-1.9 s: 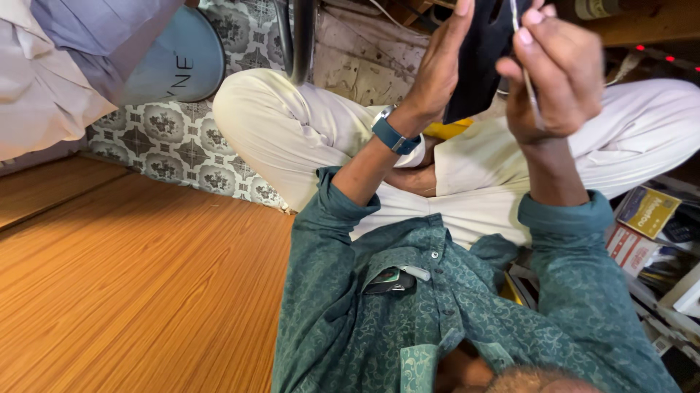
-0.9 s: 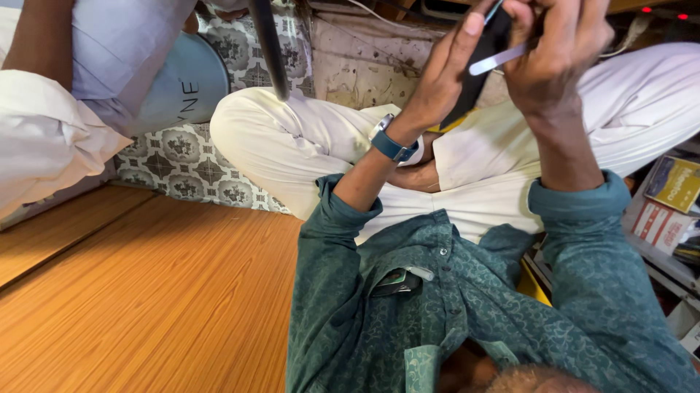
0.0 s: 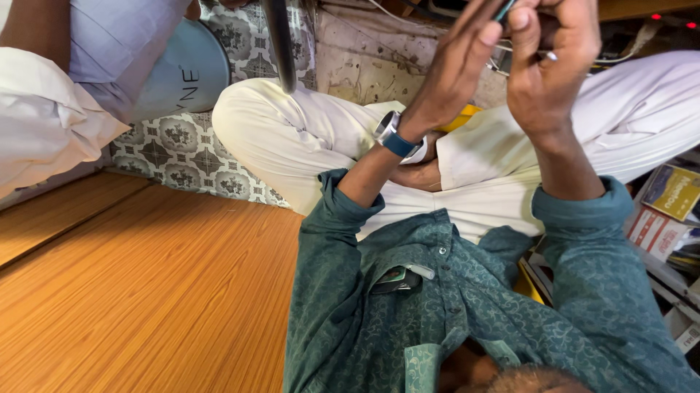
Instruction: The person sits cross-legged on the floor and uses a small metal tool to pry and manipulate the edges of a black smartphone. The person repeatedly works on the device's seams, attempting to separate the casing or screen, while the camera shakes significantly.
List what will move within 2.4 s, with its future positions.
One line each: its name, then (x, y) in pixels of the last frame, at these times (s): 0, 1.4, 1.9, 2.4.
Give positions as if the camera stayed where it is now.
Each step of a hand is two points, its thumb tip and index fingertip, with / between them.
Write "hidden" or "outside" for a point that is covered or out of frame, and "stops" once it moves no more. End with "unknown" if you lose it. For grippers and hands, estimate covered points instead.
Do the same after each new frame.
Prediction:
black phone back cover: (502, 13) (471, 55) (494, 43) (492, 48)
thin metal pry tool: (550, 56) (566, 23) hidden hidden
left hand: (488, 29)/outside outside/(459, 18) outside/(440, 18) (452, 2)/(438, 27)
right hand: (515, 2)/(525, 10) outside/(573, 12) outside outside

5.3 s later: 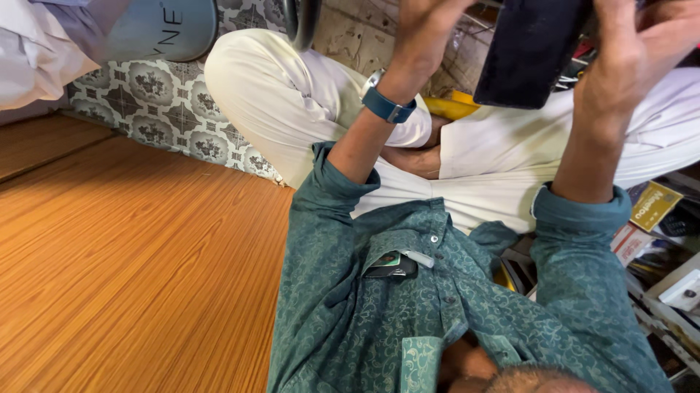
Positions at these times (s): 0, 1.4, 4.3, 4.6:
right hand: outside/(634, 12) (586, 7)/(631, 13) (424, 91)/(434, 64) (424, 94)/(434, 66)

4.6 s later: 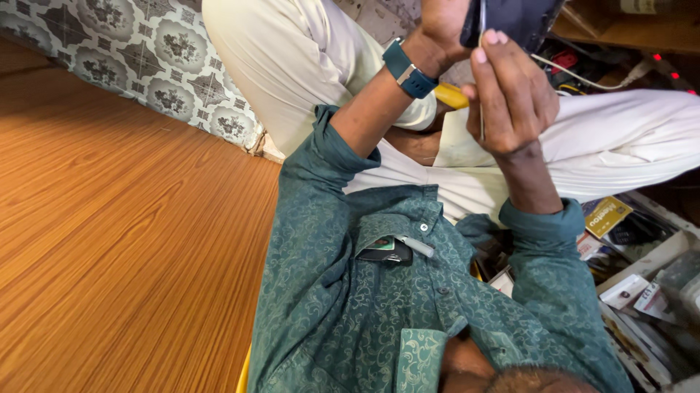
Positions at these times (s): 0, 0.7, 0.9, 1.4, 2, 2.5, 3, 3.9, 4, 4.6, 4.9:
black phone back cover: hidden (523, 13) (531, 8) (528, 17) (509, 26) (511, 26) (530, 35) (534, 32) (557, 36) (546, 32) (538, 29)
thin metal pry tool: (481, 63) (488, 47) (508, 9) (522, 10) (536, 8) hidden hidden (649, 75) (663, 81) (658, 79) (637, 102)
right hand: (465, 74)/(481, 45) (465, 68)/(482, 42) (482, 54)/(500, 28) (497, 61)/(519, 24) (507, 61)/(531, 22) (512, 61)/(540, 16) (531, 62)/(568, 12) (624, 90)/(674, 54) (644, 95)/outside (652, 41)/(693, 16) (636, 56)/(675, 24)

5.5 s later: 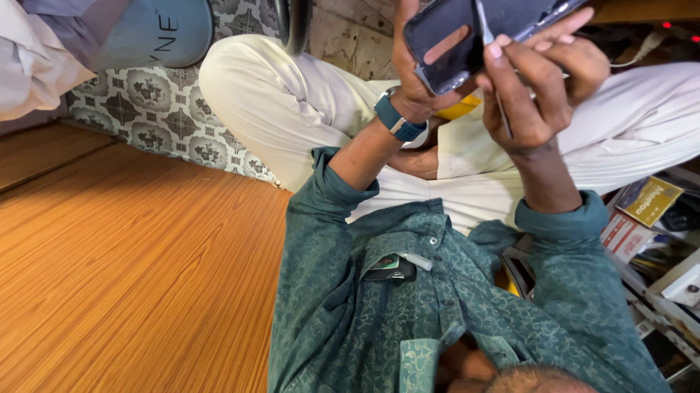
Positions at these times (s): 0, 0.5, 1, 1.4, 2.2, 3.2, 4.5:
black phone back cover: (492, 22) (475, 25) (475, 27) (479, 25) (480, 28) (524, 35) (457, 29)
thin metal pry tool: (493, 63) (483, 58) (483, 59) (477, 31) (482, 36) hidden hidden
left hand: (408, 3)/(472, 0) (415, 11)/(452, 7) (415, 15)/(455, 15) (427, 18)/(451, 19) (410, 8)/(459, 8) outside (441, 6)/outside
right hand: (468, 83)/(484, 52) (465, 62)/(478, 38) (464, 65)/(478, 40) (472, 60)/(482, 38) (474, 60)/(488, 35) (660, 29)/outside outside

